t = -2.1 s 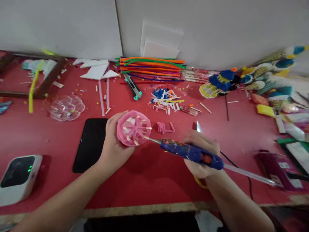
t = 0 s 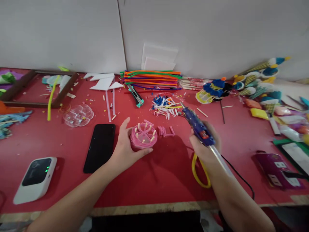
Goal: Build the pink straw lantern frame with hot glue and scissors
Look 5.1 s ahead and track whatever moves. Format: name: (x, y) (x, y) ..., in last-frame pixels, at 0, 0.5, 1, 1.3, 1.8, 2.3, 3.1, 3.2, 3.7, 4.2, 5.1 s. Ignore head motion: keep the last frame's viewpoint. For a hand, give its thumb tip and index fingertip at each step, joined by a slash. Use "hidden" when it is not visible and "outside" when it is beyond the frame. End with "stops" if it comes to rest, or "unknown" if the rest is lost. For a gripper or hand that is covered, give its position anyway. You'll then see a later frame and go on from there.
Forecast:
pink straw lantern frame: (143, 136) (145, 139) (145, 142) (145, 143) (145, 143) (146, 151) (151, 167) (151, 170) (153, 168) stops
blue hot glue gun: (198, 126) (223, 129) (225, 137) stops
short pink straw piece: (169, 135) (169, 135) (169, 135) (172, 133) (176, 129) (171, 126) (168, 136) (168, 137) (164, 140) (156, 152) (155, 153)
left hand: (150, 149)/(131, 118) (154, 158)/(134, 121) (150, 154)/(136, 125) (154, 165)/(138, 126) (155, 161)/(139, 128) (129, 132)/(134, 132) (149, 158)/(149, 141) (148, 161)/(150, 144) (151, 161)/(152, 151) stops
right hand: (191, 134)/(190, 126) (231, 142)/(223, 130) (193, 133)/(186, 128) (170, 135)/(168, 136) (175, 127)/(172, 124) (174, 128)/(170, 129) (170, 136)/(169, 137) (170, 136)/(169, 136) (169, 141)/(166, 139) (164, 152)/(164, 147) (164, 154)/(161, 151)

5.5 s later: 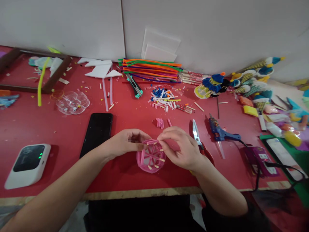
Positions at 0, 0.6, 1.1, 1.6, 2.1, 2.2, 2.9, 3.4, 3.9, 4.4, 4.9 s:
right hand: (161, 143)/(158, 140) (161, 143)/(160, 141) (163, 149)/(156, 142) (160, 151)/(153, 145) (160, 152)/(152, 146) (160, 152)/(150, 146) (163, 153)/(150, 149) (163, 154)/(150, 149) (166, 149)/(154, 143) (160, 142)/(157, 142) (160, 141)/(158, 143)

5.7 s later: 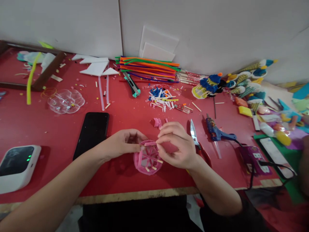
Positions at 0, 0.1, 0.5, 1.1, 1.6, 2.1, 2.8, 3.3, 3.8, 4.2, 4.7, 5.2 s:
pink straw lantern frame: (148, 158) (148, 158) (148, 157) (148, 127) stops
left hand: (148, 151)/(146, 144) (147, 151)/(146, 144) (147, 150)/(149, 141) (144, 132)/(141, 121) (148, 137)/(141, 127) (148, 137)/(142, 129) (148, 138)/(143, 129) stops
right hand: (159, 143)/(157, 146) (159, 144)/(157, 147) (160, 144)/(156, 147) (170, 136)/(169, 125) (153, 140)/(156, 129) (153, 140)/(156, 131) (154, 139)/(156, 131) (155, 140)/(159, 133) (154, 139)/(158, 132) stops

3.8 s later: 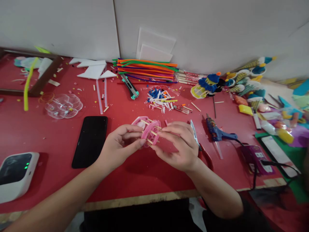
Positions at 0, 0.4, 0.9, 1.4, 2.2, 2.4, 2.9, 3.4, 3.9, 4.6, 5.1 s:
pink straw lantern frame: (146, 131) (146, 131) (146, 131) (146, 131) (145, 131) (138, 127) (140, 129) (141, 130) (144, 137) (143, 139) (143, 140)
blue hot glue gun: (214, 130) (214, 130) (214, 130) (214, 130) (214, 130) (214, 130) (215, 132) (246, 109) (209, 105) (198, 121) (201, 119)
left hand: (148, 142)/(142, 132) (147, 142)/(142, 133) (148, 142)/(142, 133) (149, 143)/(142, 134) (140, 134)/(134, 128) (128, 123)/(124, 123) (122, 129)/(127, 120) (149, 139)/(130, 116) (154, 154)/(136, 117) (154, 153)/(147, 131) (154, 156)/(146, 128)
right hand: (154, 143)/(157, 136) (154, 144)/(156, 136) (154, 144)/(156, 138) (153, 144)/(156, 136) (186, 129)/(194, 118) (224, 125)/(227, 122) (221, 139)/(220, 132) (227, 121)/(229, 122) (191, 127)/(193, 124) (189, 138)/(188, 140) (193, 135)/(193, 130)

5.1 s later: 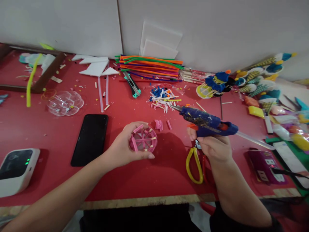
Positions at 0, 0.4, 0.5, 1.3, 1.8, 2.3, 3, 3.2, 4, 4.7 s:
pink straw lantern frame: (143, 140) (142, 137) (140, 135) (142, 140) (140, 141) (151, 129) (153, 127) (153, 128) (151, 128) (150, 128)
blue hot glue gun: (206, 121) (205, 117) (204, 117) (221, 139) stops
left hand: (153, 158)/(146, 128) (150, 154)/(143, 125) (150, 152)/(140, 123) (148, 154)/(142, 127) (146, 164)/(137, 124) (148, 162)/(135, 119) (139, 139)/(139, 141) (138, 139)/(138, 141) (136, 138)/(137, 133) (136, 135)/(137, 135)

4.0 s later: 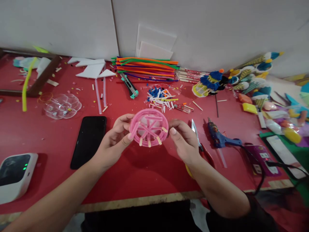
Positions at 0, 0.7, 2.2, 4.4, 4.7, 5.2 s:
pink straw lantern frame: (149, 128) (149, 128) (143, 142) (128, 129) stops
blue hot glue gun: (217, 135) (217, 135) (217, 135) (182, 161) (179, 157) (176, 156)
left hand: (135, 138)/(136, 134) (135, 135)/(136, 135) (152, 175)/(142, 122) (143, 144)/(119, 115) (143, 145)/(120, 115) (142, 142)/(121, 114)
right hand: (170, 130)/(165, 131) (165, 133)/(163, 137) (157, 137)/(157, 143) (174, 152)/(165, 141) (167, 156)/(163, 145) (169, 157)/(163, 149)

